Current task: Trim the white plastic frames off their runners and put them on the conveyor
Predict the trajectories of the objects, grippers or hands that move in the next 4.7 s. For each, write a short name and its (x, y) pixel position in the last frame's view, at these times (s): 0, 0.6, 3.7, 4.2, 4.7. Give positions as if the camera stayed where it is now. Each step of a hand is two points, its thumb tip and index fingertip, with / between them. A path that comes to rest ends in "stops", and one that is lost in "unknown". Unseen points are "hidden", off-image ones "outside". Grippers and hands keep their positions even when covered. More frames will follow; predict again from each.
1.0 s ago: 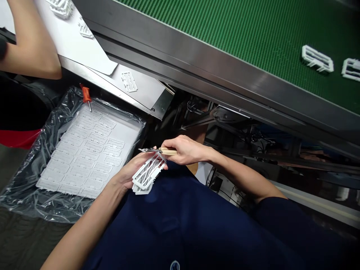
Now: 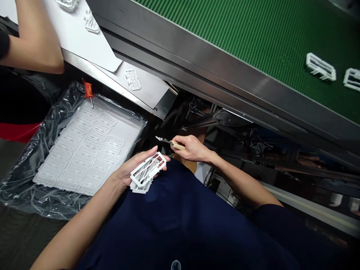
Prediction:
wooden-handled cutting pliers: (171, 143) (167, 137) outside outside outside
stack of white plastic frames: (147, 173) (145, 156) hidden hidden (152, 159)
white plastic frame: (321, 67) (321, 67) (321, 67) (321, 67) (345, 36)
left hand: (157, 150)/(168, 159) (147, 135)/(155, 134) unknown
right hand: (174, 149)/(173, 148) (159, 148)/(162, 146) outside outside (349, 39)/outside

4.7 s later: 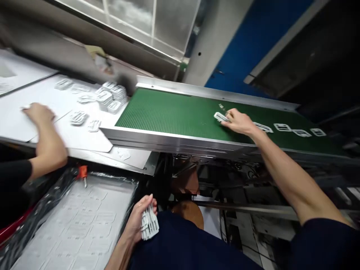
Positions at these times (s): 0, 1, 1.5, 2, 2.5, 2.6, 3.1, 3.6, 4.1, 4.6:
wooden-handled cutting pliers: (225, 111) (166, 188) (166, 178) (162, 185) (162, 192) (161, 192) (160, 199) (166, 208) (169, 215) (170, 215)
stack of white plastic frames: (149, 223) (134, 229) (129, 216) (131, 221) (126, 216) (127, 215) (129, 217) (133, 224) (138, 222) (142, 220)
white plastic frame: (222, 119) (151, 211) (152, 195) (153, 209) (154, 216) (154, 217) (153, 223) (154, 236) (157, 235) (159, 236)
left hand: (154, 198)/(154, 199) (145, 202)/(142, 210) (143, 203)/(142, 194) (146, 207)/(144, 212) (144, 207)/(141, 217) (145, 208)/(141, 216) (145, 210)/(142, 217) (149, 217)/(150, 224) (153, 216)/(154, 223) (157, 215)/(157, 222)
right hand: (222, 121)/(227, 115) (158, 205)/(161, 199) (157, 192)/(160, 187) (154, 200)/(158, 196) (156, 211)/(160, 203) (156, 211)/(160, 204) (155, 218)/(159, 210) (163, 224)/(164, 218) (181, 217)/(177, 212) (181, 213)/(181, 211)

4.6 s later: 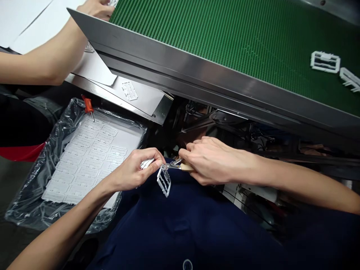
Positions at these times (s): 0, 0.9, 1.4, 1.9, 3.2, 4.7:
wooden-handled cutting pliers: (178, 165) (176, 155) (177, 143) (183, 138) (173, 145) (176, 141)
stack of white plastic frames: (147, 164) (146, 175) (149, 159) (148, 160) (150, 167) (150, 168)
white plastic frame: (164, 181) (160, 172) (157, 152) (152, 152) (153, 162) (152, 162)
left hand: (164, 162)/(163, 168) (159, 154)/(163, 158) (143, 135)/(158, 134) (138, 131)/(157, 133) (146, 138)/(165, 148) (147, 139)/(165, 145)
right hand: (191, 167)/(192, 165) (174, 171)/(176, 165) (168, 158)/(171, 153) (180, 145)/(174, 142) (174, 153)/(177, 141) (177, 146)/(179, 142)

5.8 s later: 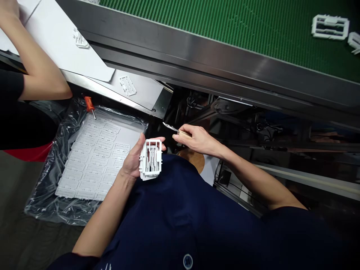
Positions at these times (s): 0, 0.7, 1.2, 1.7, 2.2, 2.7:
wooden-handled cutting pliers: (177, 131) (174, 142) (176, 138) (181, 135) (181, 134) (182, 130)
stack of white plastic frames: (150, 162) (148, 158) (147, 155) (146, 155) (146, 156) (146, 151)
white plastic frame: (152, 157) (154, 149) (155, 146) (160, 143) (161, 143) (161, 141)
left hand: (144, 133)/(163, 139) (142, 130)/(158, 130) (140, 128)/(157, 129) (147, 133)/(153, 135) (147, 133)/(153, 135) (139, 127)/(150, 129)
right hand: (175, 137)/(181, 140) (162, 158)/(168, 151) (164, 153)/(170, 147) (168, 153)/(174, 145) (170, 152)/(174, 143) (170, 148)/(174, 140)

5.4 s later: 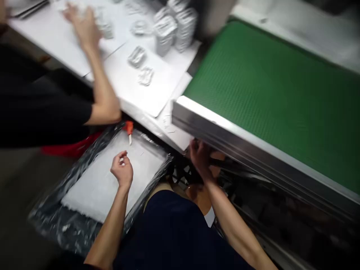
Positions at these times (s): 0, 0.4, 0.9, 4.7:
wooden-handled cutting pliers: (197, 146) (188, 131) (185, 135) (185, 135)
white plastic frame: (169, 122) (169, 122) (169, 122) (279, 250)
right hand: (191, 143)/(191, 144) (178, 132)/(188, 130) (140, 167)/(140, 163) unknown

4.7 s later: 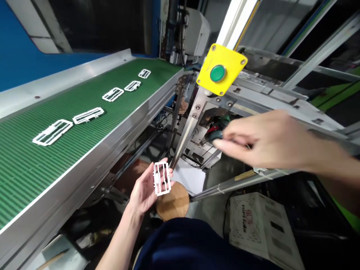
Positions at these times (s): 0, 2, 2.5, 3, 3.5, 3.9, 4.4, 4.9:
wooden-handled cutting pliers: outside outside outside outside outside (81, 255) (84, 242) (123, 246)
white plastic frame: (162, 178) hidden outside outside outside outside outside outside
left hand: (154, 166)/(166, 161) (131, 213)/(135, 209) outside unknown

